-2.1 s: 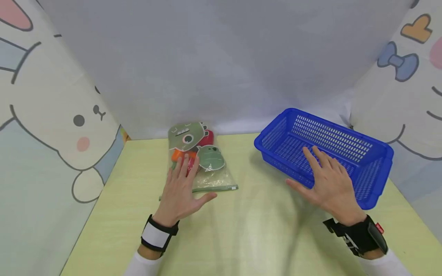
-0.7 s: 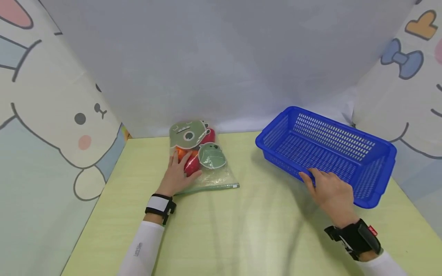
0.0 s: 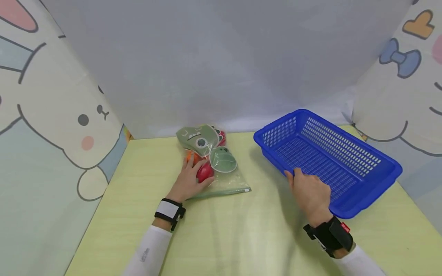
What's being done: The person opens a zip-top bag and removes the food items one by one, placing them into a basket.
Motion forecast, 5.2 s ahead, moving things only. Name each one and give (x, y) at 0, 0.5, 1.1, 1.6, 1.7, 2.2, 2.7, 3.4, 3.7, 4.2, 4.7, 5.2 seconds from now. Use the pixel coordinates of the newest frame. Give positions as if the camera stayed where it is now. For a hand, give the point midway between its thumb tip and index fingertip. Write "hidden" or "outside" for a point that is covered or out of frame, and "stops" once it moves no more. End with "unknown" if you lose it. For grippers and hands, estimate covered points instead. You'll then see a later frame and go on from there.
clear zip-top bag with green cartoon print: (212, 159) (221, 162) (227, 165) (228, 167) (230, 171) (235, 171) (237, 177) (235, 177) (234, 177) (235, 177) (233, 175) (234, 173)
blue plastic basket: (325, 161) (319, 162) (318, 160) (320, 161) (324, 162) (325, 164) (331, 165) stops
red bell pepper: (205, 172) (215, 175) (220, 180) (221, 182) (223, 187) (228, 187) (231, 194) (230, 195) (230, 195) (230, 195) (226, 194) (226, 187)
orange carrot with green top: (192, 157) (203, 160) (208, 162) (211, 163) (212, 168) (218, 167) (219, 174) (219, 174) stops
left hand: (214, 168) (225, 173) (229, 178) (232, 179) (233, 184) (239, 184) (235, 192) (212, 217) (209, 221) (209, 219) (200, 214) (193, 208)
right hand: (295, 177) (281, 172) (287, 182) (298, 196) (304, 199) (294, 197) (288, 190) (261, 209) (265, 208) (275, 211) (270, 212) (271, 196)

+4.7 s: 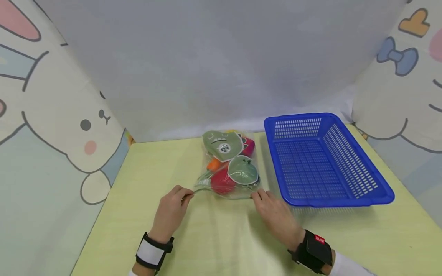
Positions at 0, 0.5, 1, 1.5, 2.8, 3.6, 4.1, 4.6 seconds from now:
red bell pepper: (222, 181) (221, 174) (221, 166) (221, 180) hidden (217, 182) hidden hidden
left hand: (197, 196) (189, 188) (186, 175) (198, 178) (246, 171) (268, 175) (257, 175) (241, 179)
right hand: (262, 202) (262, 185) (273, 168) (269, 169) (276, 173) (272, 176) (275, 173) (279, 173)

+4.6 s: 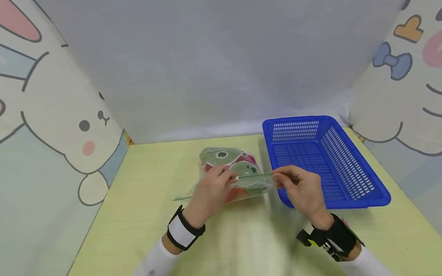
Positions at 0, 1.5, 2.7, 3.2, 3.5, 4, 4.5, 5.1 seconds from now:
clear zip-top bag with green cartoon print: (232, 169) (233, 171) (237, 174) (236, 175) (237, 176) (236, 176) stops
red bell pepper: hidden (226, 184) (228, 190) (228, 194) (228, 194) (228, 194) (224, 199) (226, 201)
orange carrot with green top: (236, 193) (243, 185) (245, 189) (235, 191) stops
left hand: (240, 180) (195, 175) (224, 177) (225, 175) (222, 171) (226, 175) stops
right hand: (277, 174) (289, 168) (282, 177) (253, 203) (247, 217) (244, 204) (227, 198) (229, 197)

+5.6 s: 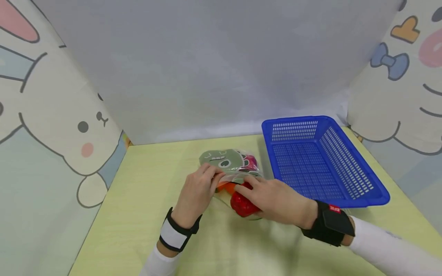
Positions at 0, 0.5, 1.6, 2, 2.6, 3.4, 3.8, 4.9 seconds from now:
red bell pepper: (244, 202) (275, 169) (282, 142) stops
orange carrot with green top: (230, 188) (230, 188) (230, 188) (230, 188) (230, 188) (230, 188) (233, 191) (236, 199)
right hand: (247, 202) (275, 173) (287, 142) (284, 143) (274, 145) (242, 209) (244, 200) (250, 205)

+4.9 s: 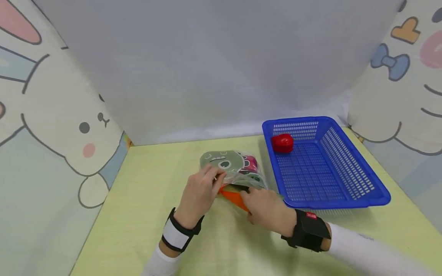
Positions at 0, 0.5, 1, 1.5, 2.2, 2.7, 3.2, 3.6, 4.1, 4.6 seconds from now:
orange carrot with green top: (236, 199) (257, 188) (285, 173) (297, 147) (317, 142) (312, 153) (310, 159) (315, 161) stops
right hand: (250, 205) (265, 193) (294, 179) (306, 152) (325, 147) (321, 162) (319, 160) (298, 152) (257, 182) (229, 193)

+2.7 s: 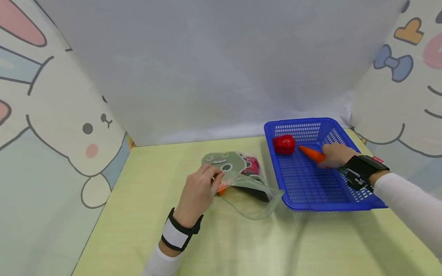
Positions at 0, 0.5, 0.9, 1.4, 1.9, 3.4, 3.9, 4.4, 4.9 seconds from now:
orange carrot with green top: (222, 189) (222, 189) (222, 189) (222, 189) (222, 189) hidden (228, 192) (235, 190) (251, 190)
right hand: (323, 163) (321, 161) (300, 154) (258, 184) (230, 195) unknown

